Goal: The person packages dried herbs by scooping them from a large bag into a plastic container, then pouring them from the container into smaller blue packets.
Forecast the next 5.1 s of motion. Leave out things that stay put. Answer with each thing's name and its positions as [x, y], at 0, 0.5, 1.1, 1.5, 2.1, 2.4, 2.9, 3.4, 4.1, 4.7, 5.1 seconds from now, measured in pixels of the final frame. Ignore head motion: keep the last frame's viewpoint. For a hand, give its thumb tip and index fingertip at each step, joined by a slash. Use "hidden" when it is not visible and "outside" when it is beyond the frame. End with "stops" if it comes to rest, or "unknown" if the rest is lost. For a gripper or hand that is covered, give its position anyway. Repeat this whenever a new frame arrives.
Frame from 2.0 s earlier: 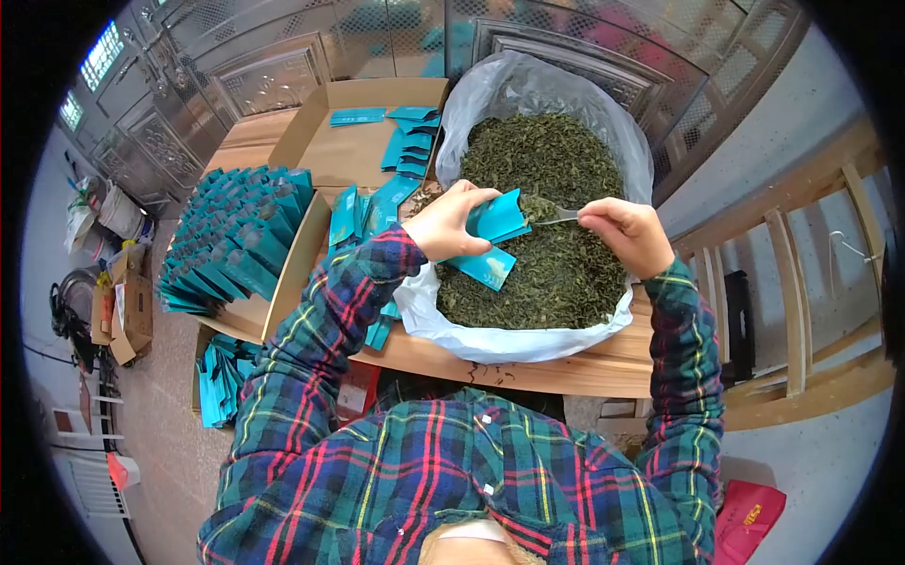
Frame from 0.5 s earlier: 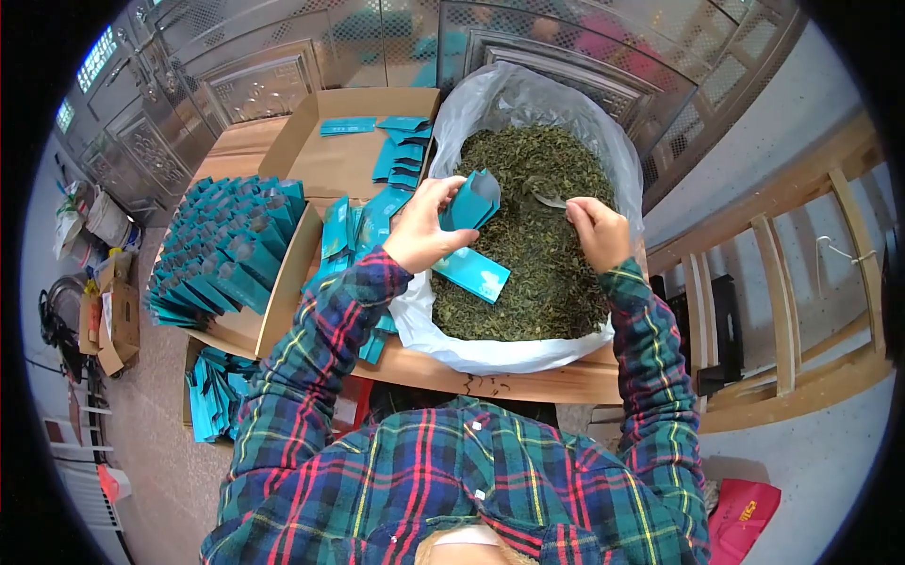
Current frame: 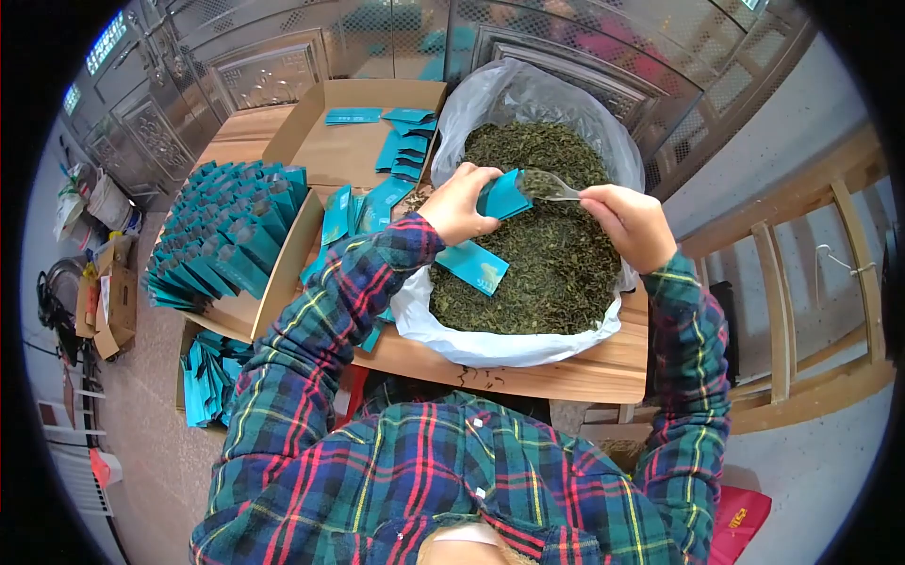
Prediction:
clear plastic spoon: [552, 189] [596, 170] [569, 259] [571, 262] [560, 274] [545, 272] [557, 294] [580, 297] [580, 287] [565, 264] [557, 214]
teal packet: [503, 196] [506, 198] [288, 317] [219, 300] [158, 284] [160, 282] hidden hidden hidden hidden hidden
teal packet: [472, 264] [472, 264] [472, 264] [472, 264] [472, 264] [472, 264] [477, 268] [507, 228] [502, 266] [487, 277] [486, 259]
left hand: [495, 222]/[498, 177] [510, 223]/[513, 174] [313, 334]/[282, 303] [247, 313]/[213, 293] [173, 286]/[150, 279] [180, 286]/[146, 272] [458, 272]/[477, 254] [500, 234]/[517, 204] [500, 294]/[515, 246] [494, 313]/[491, 263] [492, 290]/[490, 239]
right hand: [591, 202]/[589, 192] [627, 215]/[617, 196] [599, 298]/[595, 284] [600, 301]/[596, 288] [589, 306]/[587, 295] [577, 304]/[576, 293] [583, 330]/[583, 320] [599, 331]/[602, 320] [607, 319]/[608, 309] [601, 300]/[598, 283] [581, 211]/[576, 216]

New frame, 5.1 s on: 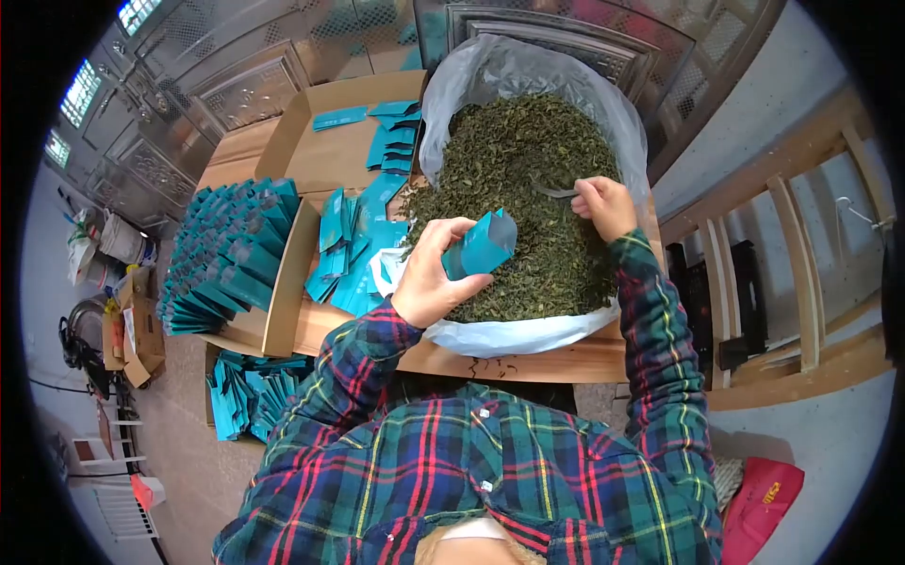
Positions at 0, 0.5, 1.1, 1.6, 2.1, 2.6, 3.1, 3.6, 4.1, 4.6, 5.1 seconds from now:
clear plastic spoon: [553, 188] [552, 164] [539, 213] [539, 221] [567, 212] [558, 182] [565, 170] [531, 199] [532, 206] [553, 191] [557, 172]
teal packet: [481, 246] [468, 211] [499, 212] [507, 228] [480, 208] [469, 215] [466, 198] [490, 198] [499, 219] [488, 205] [474, 213]
left hand: [485, 279]/[476, 226] [470, 247]/[457, 193] [483, 237]/[485, 190] [507, 256]/[498, 208] [485, 244]/[464, 197] [473, 250]/[453, 203] [472, 233]/[453, 184] [477, 224]/[473, 180] [501, 250]/[499, 197] [496, 238]/[485, 195] [472, 254]/[463, 179]
right hand: [577, 182]/[574, 188] [576, 176]/[577, 171] [567, 214]/[567, 205] [571, 189]/[554, 209] [606, 201]/[593, 206] [570, 182]/[574, 181] [580, 186]/[584, 177] [567, 207]/[567, 198] [571, 164]/[556, 182] [621, 177]/[596, 183] [628, 168]/[600, 173]

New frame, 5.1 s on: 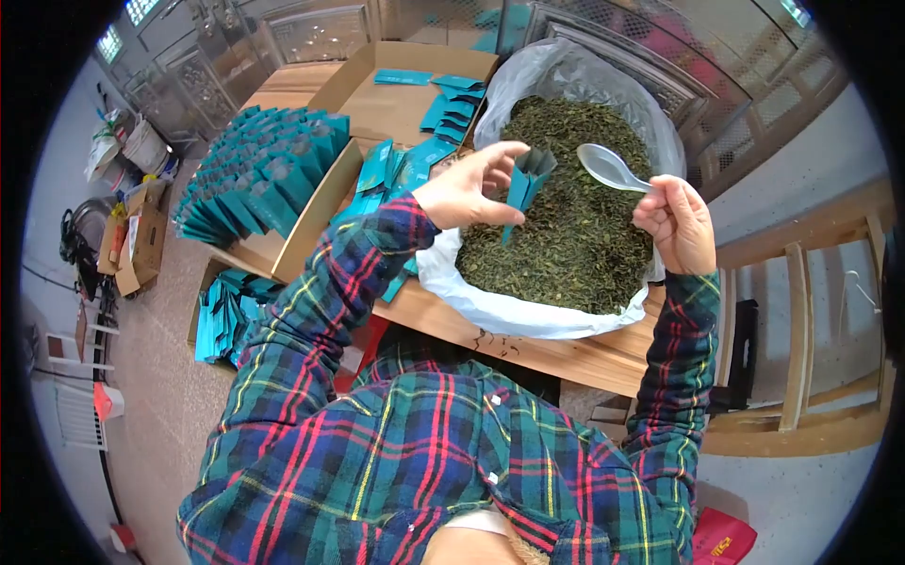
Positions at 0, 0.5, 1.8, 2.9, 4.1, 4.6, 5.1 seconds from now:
clear plastic spoon: [612, 169] [568, 169] [599, 215] [590, 241] [599, 260] [581, 238] [583, 195]
teal packet: [525, 188] [512, 196] [274, 230] hidden hidden hidden hidden
teal packet: hidden hidden hidden hidden [532, 223] [545, 224] [511, 206]
left hand: [518, 221]/[524, 154] [517, 228]/[519, 163] [296, 250]/[267, 228] [241, 211]/[221, 185] [508, 259]/[527, 226] [523, 240]/[550, 201] [506, 235]/[512, 185]
right hand: [675, 183]/[649, 181] [610, 212]/[605, 193] [622, 265]/[623, 248] [610, 282]/[610, 266] [615, 294]/[618, 283] [594, 264]/[594, 252] [613, 228]/[613, 216]

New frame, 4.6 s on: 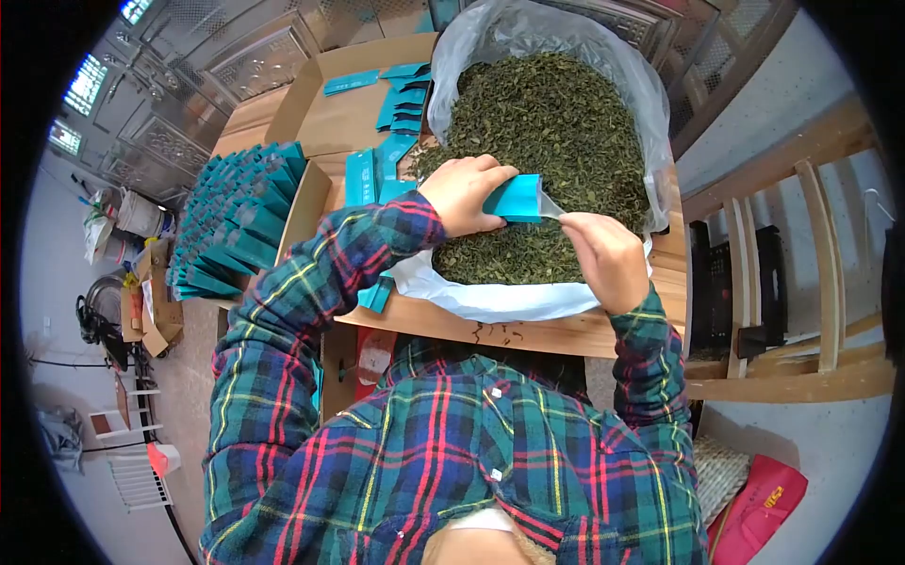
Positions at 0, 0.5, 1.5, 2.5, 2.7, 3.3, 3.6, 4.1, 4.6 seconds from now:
clear plastic spoon: [550, 208] [538, 161] [555, 122] [539, 172] [544, 199] [531, 162] [557, 158] [565, 106] [546, 110]
teal packet: [513, 199] [466, 192] [460, 147] [491, 173] [506, 191] [516, 174] [491, 180] [494, 192] [482, 148]
left hand: [494, 222]/[513, 172] [469, 224]/[461, 169] [464, 181]/[451, 127] [479, 201]/[484, 147] [488, 215]/[501, 162] [519, 202]/[512, 141] [499, 215]/[485, 154] [496, 224]/[489, 167] [481, 183]/[466, 128]
right hand: [571, 234]/[568, 220] [581, 190]/[578, 176] [579, 129]/[578, 124] [579, 175]/[575, 166] [567, 193]/[566, 188] [572, 208]/[544, 187] [594, 166]/[593, 163] [586, 106]/[583, 109] [594, 130]/[591, 121]

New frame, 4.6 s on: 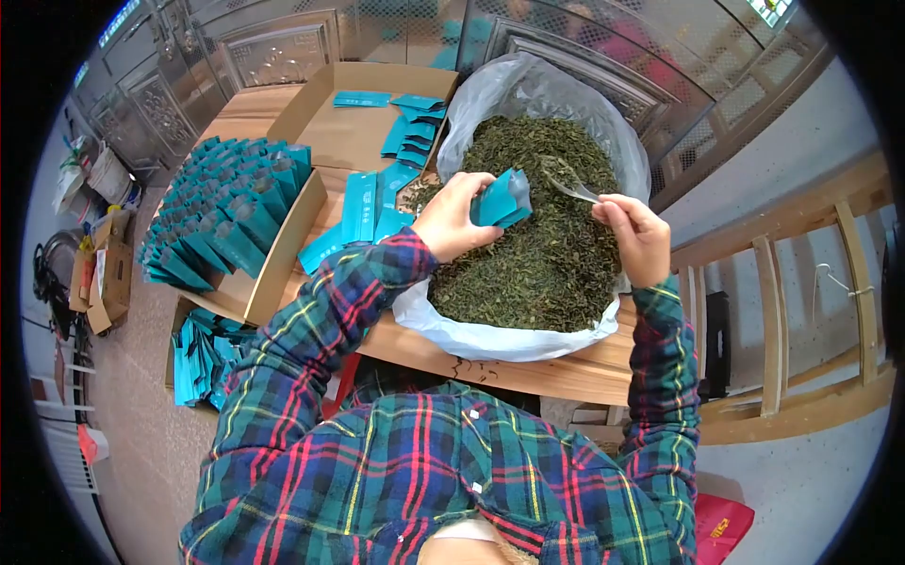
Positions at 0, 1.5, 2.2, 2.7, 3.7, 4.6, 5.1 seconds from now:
clear plastic spoon: [568, 181] [567, 263] [558, 282] [553, 284] [570, 290] [539, 288] [562, 271]
teal packet: [501, 201] [294, 286] [174, 263] [193, 257] hidden hidden hidden
teal packet: [359, 206] [359, 206] [359, 206] [359, 206] [383, 183] [500, 277] [493, 265]
left hand: [494, 232]/[491, 179] [314, 304]/[282, 278] [216, 264]/[182, 254] [208, 262]/[171, 248] [363, 192]/[390, 157] [503, 307]/[507, 255] [497, 298]/[497, 249]
right hand: [605, 206]/[602, 197] [597, 299]/[594, 284] [587, 314]/[584, 302] [581, 313]/[578, 303] [597, 322]/[594, 311] [560, 323]/[548, 307] [594, 277]/[587, 276]

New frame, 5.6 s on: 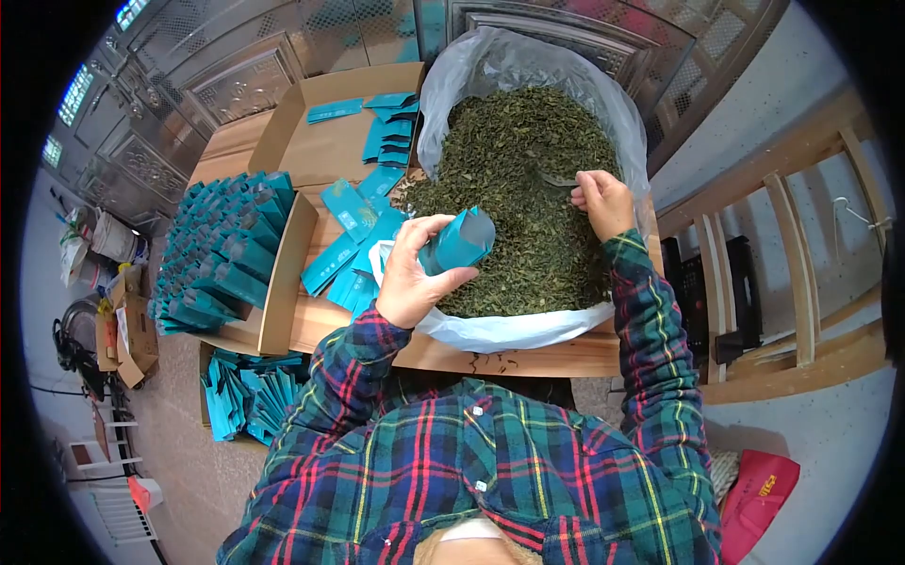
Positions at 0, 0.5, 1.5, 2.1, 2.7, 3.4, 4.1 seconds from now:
clear plastic spoon: [557, 179] [553, 167] [540, 218] [527, 207] [534, 170] [536, 220] [572, 188]
teal packet: [458, 242] [458, 223] [507, 229] [450, 204] [441, 203] [499, 212] [481, 206]
left hand: [471, 275]/[453, 223] [472, 255]/[453, 202] [509, 260]/[499, 207] [470, 236]/[444, 186] [458, 237]/[430, 184] [501, 238]/[495, 184] [498, 237]/[482, 184]
right hand: [579, 173]/[574, 180] [578, 178]/[579, 174] [548, 194]/[552, 199] [576, 183]/[561, 194] [559, 174]/[559, 172] [563, 198]/[561, 200] [635, 176]/[613, 184]

